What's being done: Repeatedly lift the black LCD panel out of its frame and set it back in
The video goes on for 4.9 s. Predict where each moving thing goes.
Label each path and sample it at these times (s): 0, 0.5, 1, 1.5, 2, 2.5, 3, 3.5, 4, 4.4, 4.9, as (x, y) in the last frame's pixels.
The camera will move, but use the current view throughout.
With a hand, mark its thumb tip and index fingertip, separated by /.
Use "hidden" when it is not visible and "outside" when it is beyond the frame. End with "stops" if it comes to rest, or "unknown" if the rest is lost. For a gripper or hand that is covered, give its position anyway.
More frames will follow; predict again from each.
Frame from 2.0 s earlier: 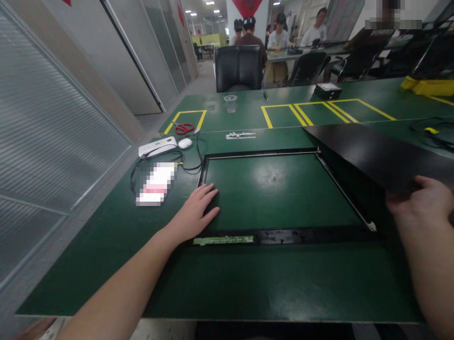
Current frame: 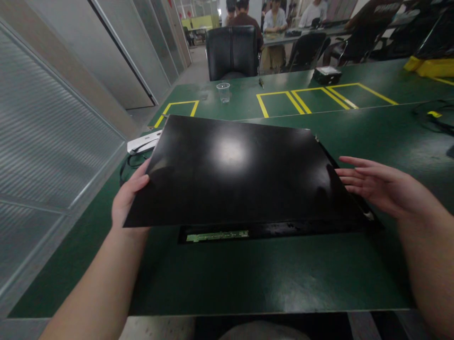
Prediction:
black LCD panel: (243, 170) (241, 170) (248, 174) (252, 174) (255, 174) (257, 174) (259, 174) (260, 175) stops
left hand: (154, 173)/(160, 156) (154, 173)/(158, 154) (171, 177)/(177, 162) (180, 180)/(185, 165) (183, 180)/(188, 164) (188, 181)/(193, 167) (192, 181)/(195, 169) (195, 182)/(197, 168) (199, 186)/(199, 171) stops
right hand: (352, 171)/(342, 159) (355, 169)/(349, 162) (349, 171)/(349, 167) (349, 170)/(352, 168) (350, 170)/(353, 168) (351, 170)/(354, 169) (351, 170)/(353, 170) (343, 172)/(346, 173) (339, 176)/(339, 177) stops

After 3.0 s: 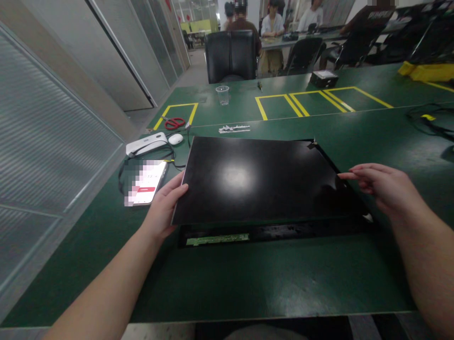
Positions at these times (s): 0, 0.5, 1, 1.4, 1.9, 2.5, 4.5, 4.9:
left hand: (193, 184)/(195, 172) (196, 186)/(197, 170) (199, 189)/(200, 173) (200, 191)/(200, 178) (198, 191)/(199, 175) (198, 192)/(196, 174) (204, 196)/(201, 187) (203, 195)/(200, 186)
right hand: (349, 173)/(351, 172) (342, 175)/(344, 175) (338, 179)/(338, 179) stops

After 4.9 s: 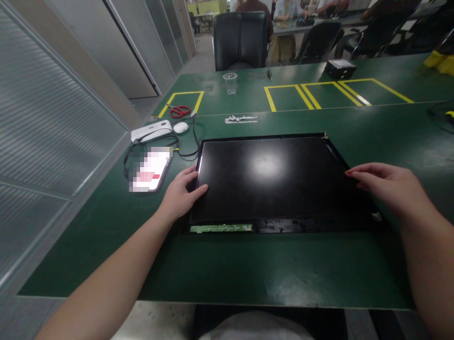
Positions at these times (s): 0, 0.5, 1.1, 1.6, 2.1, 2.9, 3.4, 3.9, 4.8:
left hand: (207, 185)/(204, 176) (206, 186)/(203, 176) (206, 186)/(203, 176) (206, 186)/(203, 176) (206, 187)/(202, 176) (207, 187)/(203, 176) (207, 186)/(203, 175) (212, 194)/(208, 180) (225, 210)/(227, 207)

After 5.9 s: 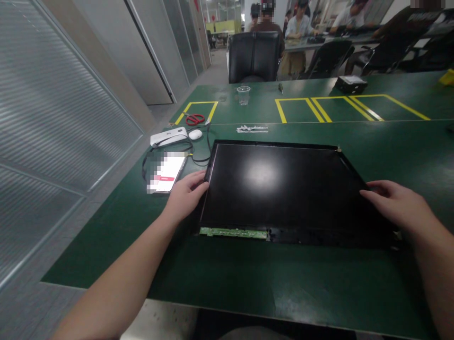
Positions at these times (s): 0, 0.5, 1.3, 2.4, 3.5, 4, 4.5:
black LCD panel: (283, 185) (283, 184) (281, 183) (279, 182) (279, 175) (320, 174) (439, 155)
left hand: (210, 183)/(216, 177) (210, 178)/(208, 167) (212, 178)/(212, 168) (217, 177)/(213, 174) (205, 175)/(203, 162) (205, 172)/(214, 171) (221, 200)/(227, 190)
right hand: (357, 191)/(364, 190) (357, 190)/(365, 190) (357, 191)/(364, 190) (357, 191)/(359, 189) (376, 176)/(366, 174) unknown

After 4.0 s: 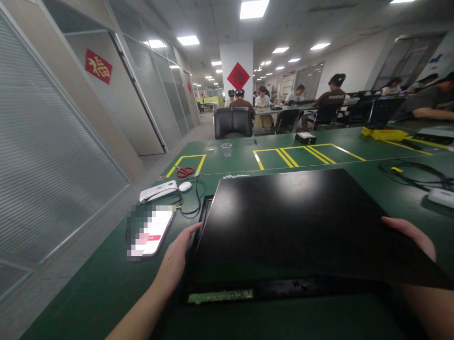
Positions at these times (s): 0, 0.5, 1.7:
black LCD panel: (294, 219) (376, 192) (369, 194)
left hand: (194, 229)/(203, 225) (210, 257)/(217, 243) (214, 258)/(219, 245)

